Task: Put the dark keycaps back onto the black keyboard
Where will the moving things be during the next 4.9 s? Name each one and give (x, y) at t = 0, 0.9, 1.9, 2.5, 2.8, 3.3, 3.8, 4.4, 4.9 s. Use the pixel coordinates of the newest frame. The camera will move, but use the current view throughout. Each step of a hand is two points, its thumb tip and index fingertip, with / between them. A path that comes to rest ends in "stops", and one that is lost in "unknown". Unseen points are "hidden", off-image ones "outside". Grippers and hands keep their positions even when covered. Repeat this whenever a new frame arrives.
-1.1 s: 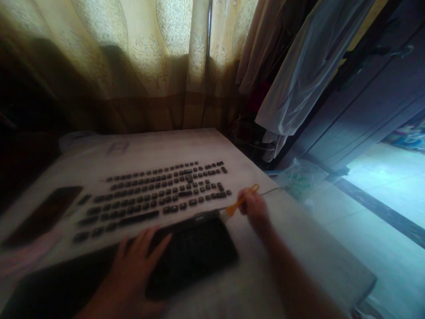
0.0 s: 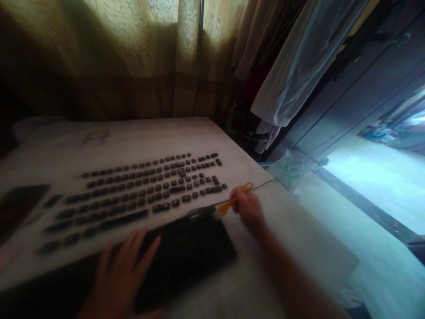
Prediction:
left hand: (150, 299)/(157, 243) (154, 298)/(157, 242) (153, 296)/(158, 242) (152, 296)/(158, 242) (154, 299)/(158, 242) (153, 304)/(159, 242) (157, 312)/(160, 242) (160, 303)/(160, 245) (157, 300)/(158, 243)
right hand: (236, 188)/(231, 199) (222, 207)/(219, 209) (222, 209)/(218, 211) (219, 211)/(215, 210) (218, 214)/(213, 214) (216, 215)/(212, 215) (218, 214)/(214, 213) (225, 201)/(224, 204) (220, 205)/(218, 206)

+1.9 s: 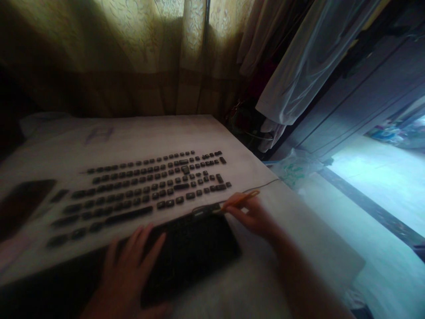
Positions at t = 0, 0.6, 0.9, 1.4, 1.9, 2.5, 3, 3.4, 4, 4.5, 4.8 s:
left hand: (158, 291)/(162, 239) (157, 292)/(163, 238) (159, 294)/(162, 239) (158, 299)/(164, 239) (162, 307)/(165, 239) (165, 298)/(165, 241) (161, 296)/(163, 240) (160, 298)/(162, 238) (180, 289)/(178, 228) (179, 275)/(171, 229) (132, 244)/(132, 234)
right hand: (227, 207)/(223, 210) (225, 210)/(220, 208) (223, 213)/(218, 213) (221, 213)/(216, 213) (223, 212)/(219, 211) (231, 200)/(229, 203) (225, 203)/(223, 205) (228, 204)/(224, 207) (224, 200)/(221, 201) (225, 207)/(220, 209) (224, 204)/(221, 207)

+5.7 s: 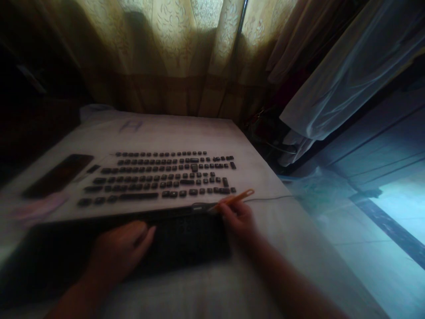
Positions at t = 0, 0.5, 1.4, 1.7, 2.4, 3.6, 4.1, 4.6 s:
small orange-handled brush: (231, 201) (232, 199) (231, 204) (229, 208) (224, 212) (227, 214) stops
right hand: (221, 205)/(219, 204) (224, 202)/(224, 200) (222, 206)/(220, 208) (220, 211)/(216, 214) (215, 216)/(212, 217) (222, 217)/(217, 216) stops

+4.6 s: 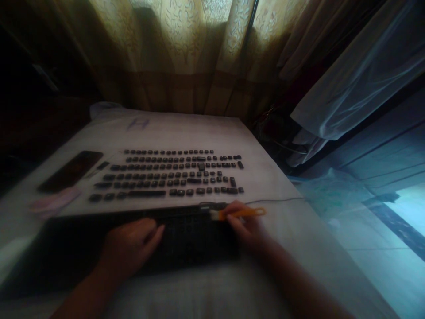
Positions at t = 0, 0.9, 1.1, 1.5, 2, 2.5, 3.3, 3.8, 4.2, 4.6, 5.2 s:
small orange-handled brush: (237, 214) (236, 211) (238, 210) (237, 214) (238, 210) (237, 214) (230, 220) (230, 221) (231, 219) (230, 219) (235, 218)
right hand: (230, 216)/(225, 215) (226, 211)/(226, 221) (228, 209)/(224, 212) (227, 214)/(221, 215) (229, 207)/(223, 213) (226, 214)/(222, 216) (221, 222)/(213, 220) (221, 223)/(213, 220) (224, 220)/(215, 217) (223, 221)/(213, 218) (227, 218)/(221, 217)

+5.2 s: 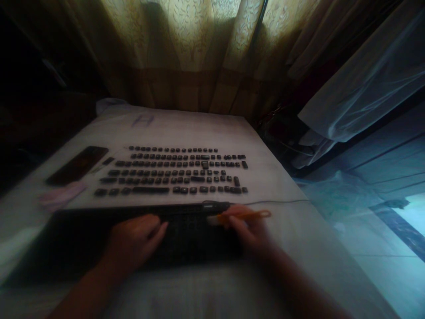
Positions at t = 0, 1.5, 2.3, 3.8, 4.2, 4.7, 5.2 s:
left hand: (162, 223)/(151, 238) (163, 225)/(151, 238) (163, 225)/(151, 239) (154, 244)/(152, 249) (152, 245)/(151, 246) (154, 243)/(150, 246) (155, 243)/(152, 248)
right hand: (230, 217)/(224, 216) (229, 220)/(227, 218) (227, 224)/(224, 224) (235, 210)/(231, 208) (230, 215)/(228, 214) (230, 215)/(227, 212) (228, 221)/(222, 220)

